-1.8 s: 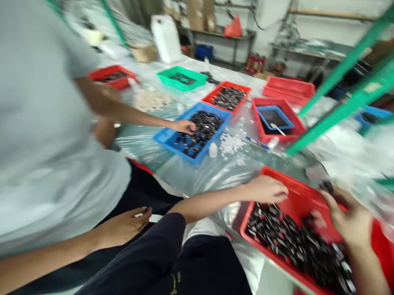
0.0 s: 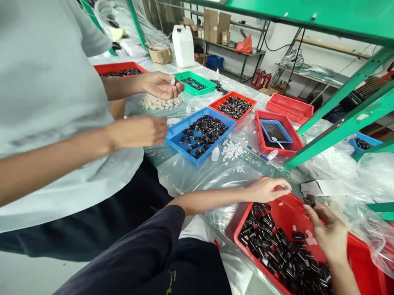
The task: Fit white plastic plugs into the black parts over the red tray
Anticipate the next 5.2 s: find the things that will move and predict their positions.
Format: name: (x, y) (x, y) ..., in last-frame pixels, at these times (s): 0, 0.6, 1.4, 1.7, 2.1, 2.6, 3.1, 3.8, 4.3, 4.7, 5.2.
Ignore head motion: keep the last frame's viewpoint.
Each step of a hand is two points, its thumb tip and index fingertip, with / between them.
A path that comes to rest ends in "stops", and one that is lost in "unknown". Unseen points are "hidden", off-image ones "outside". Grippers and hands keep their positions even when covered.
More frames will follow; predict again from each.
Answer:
small black part with silver trim: (309, 201) (291, 204) (291, 205) (290, 203) (293, 203) (297, 200) (293, 202) (328, 201) (330, 205) (326, 203) (294, 204)
small white plastic plug: (288, 191) (290, 199) (288, 199) (290, 198) hidden hidden hidden hidden hidden hidden (292, 201)
left hand: (289, 194)/(292, 192) (290, 200)/(292, 200) (290, 201)/(290, 198) (291, 198)/(290, 197) (289, 198)/(291, 197) (292, 205)/(297, 195) (290, 209)/(295, 195) (293, 209)/(296, 205) (299, 230)/(294, 232) (306, 223)/(307, 220) (294, 205)/(294, 201)
right hand: (305, 206)/(307, 202) (291, 209)/(288, 203) (292, 209)/(287, 204) (289, 208)/(284, 204) (292, 206)/(286, 207) (297, 203)/(286, 203) (295, 205)/(283, 205) (326, 202)/(316, 200) (330, 207)/(318, 205) (324, 205)/(316, 202) (293, 211)/(290, 203)

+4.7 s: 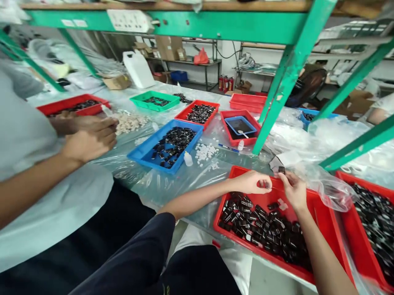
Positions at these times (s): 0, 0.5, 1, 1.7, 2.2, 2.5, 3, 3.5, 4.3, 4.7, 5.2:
small black part with silver trim: (282, 170) (261, 181) (261, 181) (260, 181) (260, 179) (259, 179) (258, 176) (258, 175) (254, 179) (265, 175) (285, 172)
left hand: (269, 192)/(271, 189) (257, 181)/(258, 178) (256, 181)/(258, 177) (255, 180)/(257, 177) (254, 178)/(262, 174) (253, 180)/(263, 175) (256, 186)/(260, 172) (256, 186)/(259, 168) (256, 181)/(257, 178) (260, 182)/(266, 174) (272, 198)/(272, 198)
right hand: (279, 173)/(277, 173) (260, 187)/(260, 182) (260, 186)/(259, 181) (257, 184)/(258, 181) (257, 182)/(257, 182) (257, 181)/(257, 183) (255, 178)/(252, 179) (255, 180)/(252, 178) (252, 184)/(251, 176) (261, 179)/(260, 172) (279, 172)/(280, 172)

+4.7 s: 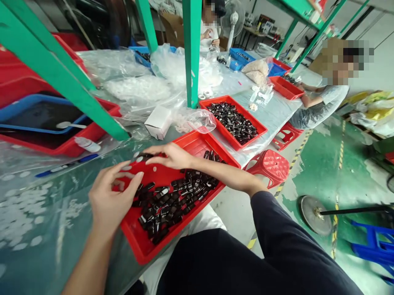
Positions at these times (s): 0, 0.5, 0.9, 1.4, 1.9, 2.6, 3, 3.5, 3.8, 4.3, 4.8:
small black part with silver trim: (147, 156) (160, 136) (158, 137) (157, 138) (157, 138) (157, 139) (157, 139) (156, 139) (156, 140) (152, 144) (144, 161)
left hand: (142, 172)/(136, 159) (173, 166)/(175, 165) (83, 184)/(84, 181) (77, 213)/(83, 208) (67, 220)/(78, 212) (79, 223)/(83, 219) (75, 225)/(84, 217) (80, 218)/(93, 211) (75, 212)/(83, 209) (122, 161)/(128, 156) (125, 169)/(126, 167)
right hand: (146, 163)/(138, 158) (153, 142)/(158, 140) (154, 142)/(160, 142) (154, 145)/(162, 144) (155, 145)/(159, 143) (154, 146)/(158, 142) (153, 146)/(158, 143) (154, 146)/(158, 143) (153, 147)/(158, 143) (146, 149)/(151, 145) (144, 169)/(139, 163)

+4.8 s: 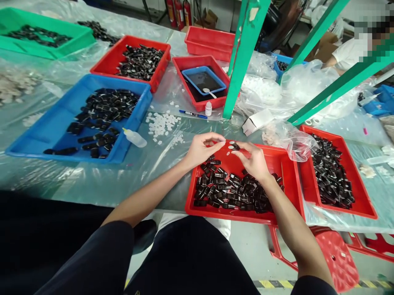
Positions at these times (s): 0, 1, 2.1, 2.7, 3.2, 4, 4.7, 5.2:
small black part with silver trim: (235, 146) (230, 153) stops
small white plastic plug: (224, 141) (220, 148) (224, 151) (225, 156) (222, 152) (224, 154) stops
left hand: (225, 143)/(225, 142) (222, 148)/(222, 149) stops
right hand: (231, 152)/(230, 145) (230, 158)/(229, 153) (227, 159)/(225, 152) stops

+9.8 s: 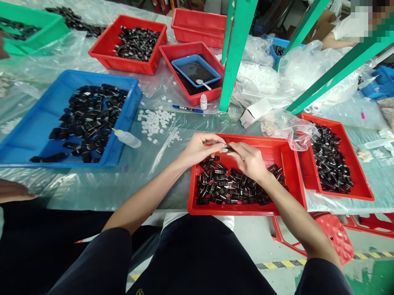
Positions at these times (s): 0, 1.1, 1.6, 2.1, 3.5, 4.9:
small black part with silver trim: (228, 148) (248, 129) (248, 130) (250, 129) (251, 127) (245, 131)
left hand: (229, 146)/(226, 147) (226, 153)/(232, 149) (225, 150)/(227, 148) (233, 155)/(235, 153) (179, 140)/(182, 140) (240, 131)/(240, 131)
right hand: (228, 154)/(224, 145) (246, 133)/(244, 135) (246, 133)/(244, 135) (247, 130)/(246, 135) (249, 129)/(247, 134) (242, 134)/(241, 134)

